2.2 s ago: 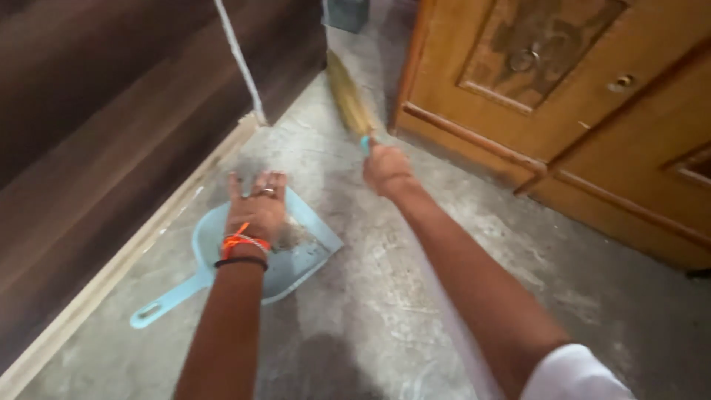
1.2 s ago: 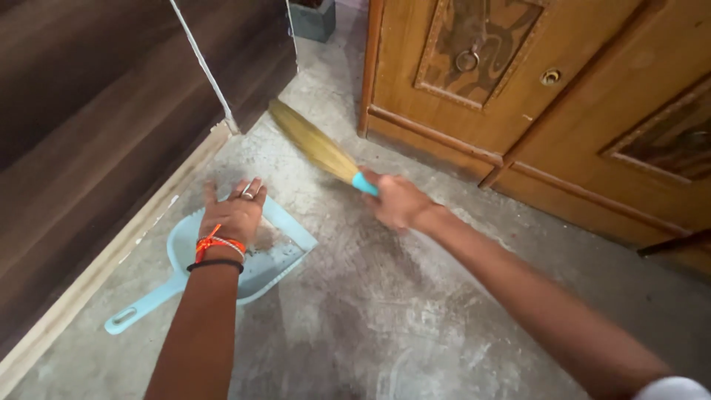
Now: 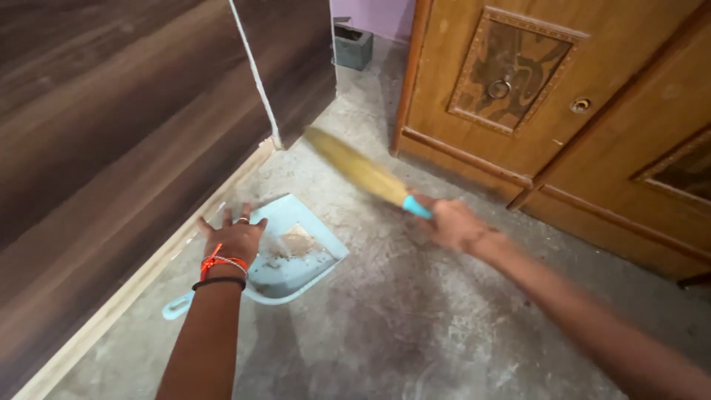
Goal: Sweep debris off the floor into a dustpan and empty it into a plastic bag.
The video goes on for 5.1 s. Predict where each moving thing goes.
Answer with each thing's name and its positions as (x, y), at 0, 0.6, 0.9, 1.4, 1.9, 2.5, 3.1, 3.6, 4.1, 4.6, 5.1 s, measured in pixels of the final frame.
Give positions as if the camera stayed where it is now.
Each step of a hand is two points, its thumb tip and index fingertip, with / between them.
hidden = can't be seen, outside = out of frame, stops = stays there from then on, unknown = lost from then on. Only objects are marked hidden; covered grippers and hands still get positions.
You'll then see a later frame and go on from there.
light blue plastic dustpan: (284, 251) (284, 251) (284, 251) (270, 250) (210, 263) (170, 290) (171, 285) (158, 293) (140, 312) stops
grass broom with blue and white handle: (371, 178) (339, 214) (388, 190) (339, 220) (332, 225) (304, 249) (301, 254) (327, 239) (293, 261) (304, 245) (289, 230)
left hand: (251, 232)/(264, 223) (213, 253)/(208, 231) (223, 259)/(209, 233) (218, 261)/(199, 248) (161, 271)/(143, 266) (162, 320)/(103, 296) (171, 310)/(125, 300) (165, 305)/(123, 312) (150, 290)/(130, 289) (180, 257)/(181, 257) (190, 244)/(192, 239)
right hand: (422, 224)/(411, 188) (401, 262)/(385, 228) (432, 247)/(424, 210) (406, 276)/(389, 234) (402, 277)/(383, 236) (380, 300)/(359, 263) (381, 304)/(361, 270) (399, 296)/(382, 255) (372, 311)/(352, 272) (377, 287)/(363, 251) (342, 263)/(329, 232)

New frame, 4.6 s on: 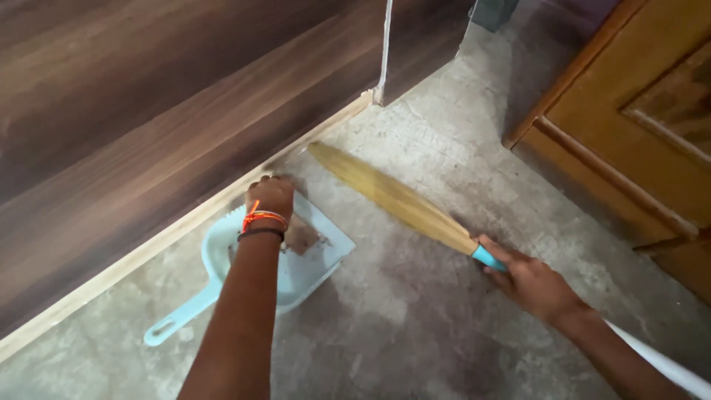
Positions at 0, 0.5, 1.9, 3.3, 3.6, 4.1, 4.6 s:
light blue plastic dustpan: (284, 256) (284, 256) (284, 256) (252, 312) (262, 319) (207, 383) outside
grass broom with blue and white handle: (413, 210) (401, 190) (403, 207) (394, 267) (364, 281) (355, 302) (360, 250)
left hand: (283, 189)/(282, 189) (295, 179)/(296, 173) (275, 212)/(252, 221) (190, 348)/(166, 311) (207, 331)/(196, 305) (153, 383)/(142, 364) outside
right hand: (488, 276)/(479, 233) (452, 240)/(445, 202) (450, 257)/(455, 204) (456, 351)/(450, 312) (445, 352)/(438, 329) (434, 380)/(423, 343) (420, 320)/(419, 299)

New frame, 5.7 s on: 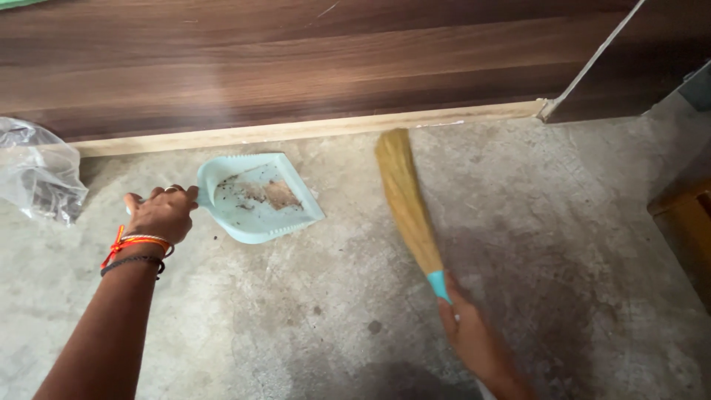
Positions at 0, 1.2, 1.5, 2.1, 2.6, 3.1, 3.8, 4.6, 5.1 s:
light blue plastic dustpan: (254, 198) (198, 218) (188, 220) (161, 218) (160, 216) (169, 218) (215, 213) (246, 209) (278, 253)
grass broom with blue and white handle: (413, 220) (338, 234) (299, 238) (249, 242) (274, 253) (291, 257) (291, 265) (322, 290) (385, 330)
left hand: (176, 211)/(198, 201) (112, 241)/(132, 225) (102, 232)/(124, 215) (85, 224)/(100, 208) (86, 230)/(100, 209) (97, 240)/(103, 224) (151, 228)/(161, 216) (193, 239)/(188, 229) (223, 280)/(219, 259)
right hand: (442, 301)/(449, 273) (388, 319)/(391, 288) (351, 318)/(356, 281) (288, 337)/(299, 292) (296, 352)/(312, 315) (308, 358)/(336, 325) (317, 373)/(332, 327) outside/(366, 352) outside/(432, 395)

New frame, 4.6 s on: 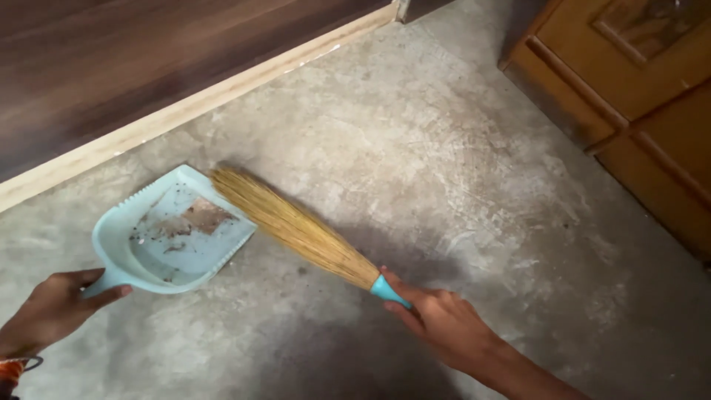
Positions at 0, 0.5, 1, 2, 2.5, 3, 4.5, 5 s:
light blue plastic dustpan: (170, 231) (252, 249) (257, 345) outside outside outside outside outside
grass broom with blue and white handle: (313, 241) (386, 238) (410, 284) (347, 339) (383, 299) (345, 349) (304, 392) (333, 390)
left hand: (127, 294)/(110, 291) (198, 305)/(176, 292) outside/(170, 396) outside outside outside (222, 305)/(231, 306) (165, 323)/(181, 320)
right hand: (392, 311)/(382, 266) (460, 305)/(446, 262) (484, 344)/(470, 308) outside/(415, 381) (450, 389)/(445, 354) outside outside outside/(441, 368)

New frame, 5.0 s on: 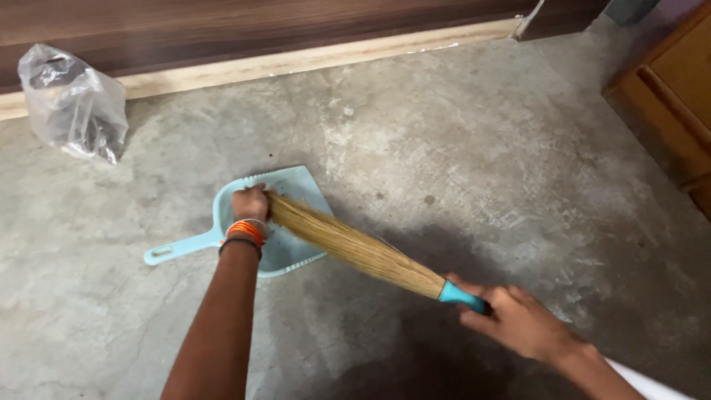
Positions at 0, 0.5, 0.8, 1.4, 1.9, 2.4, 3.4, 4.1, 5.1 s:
light blue plastic dustpan: (270, 228) (270, 228) (270, 228) (270, 228) (270, 228) (288, 219) (283, 226) (201, 202) (168, 192)
grass broom with blue and white handle: (369, 256) (418, 236) (421, 229) (421, 231) (429, 219) (463, 218) (377, 274) (341, 252) (321, 200)
left hand: (261, 183)/(271, 188) (264, 194)/(256, 199) (283, 206)/(270, 194) (289, 198)/(273, 190) (264, 208)/(270, 173) (222, 243)/(218, 196) (246, 253)/(229, 204) (185, 237)/(171, 204) (166, 225)/(145, 198)
right hand: (465, 320)/(456, 276) (497, 307)/(491, 270) (492, 298)/(494, 262) (483, 298)/(488, 267) (487, 294)/(492, 256) (502, 297)/(508, 255) (422, 354)/(422, 316) (400, 324)/(397, 293) (362, 264)/(358, 230)

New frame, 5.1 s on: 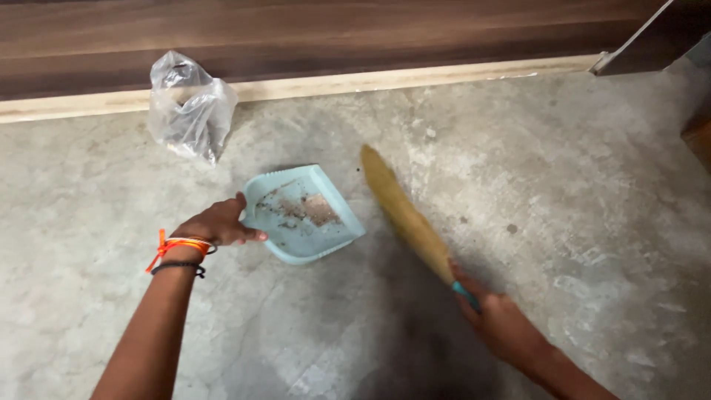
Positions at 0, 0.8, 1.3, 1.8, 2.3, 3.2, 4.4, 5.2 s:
light blue plastic dustpan: (297, 214) (276, 218) (263, 204) (261, 193) (260, 186) stops
grass broom with blue and white handle: (418, 231) (369, 242) (431, 187) (400, 167) (360, 163) (372, 139) (372, 142) (326, 162)
left hand: (264, 239)/(242, 210) (249, 243)/(219, 204) (230, 224)/(205, 199) (214, 212)/(201, 177) (214, 206)/(201, 173) (211, 211)/(198, 178) (215, 212)/(197, 178) (223, 208)/(210, 195)
right hand: (459, 300)/(454, 264) (418, 302)/(412, 264) (462, 244)/(464, 214) (428, 219)/(431, 195) (392, 214)/(391, 184) (413, 178)/(410, 159) (418, 186)/(412, 159) (353, 219)/(357, 186)

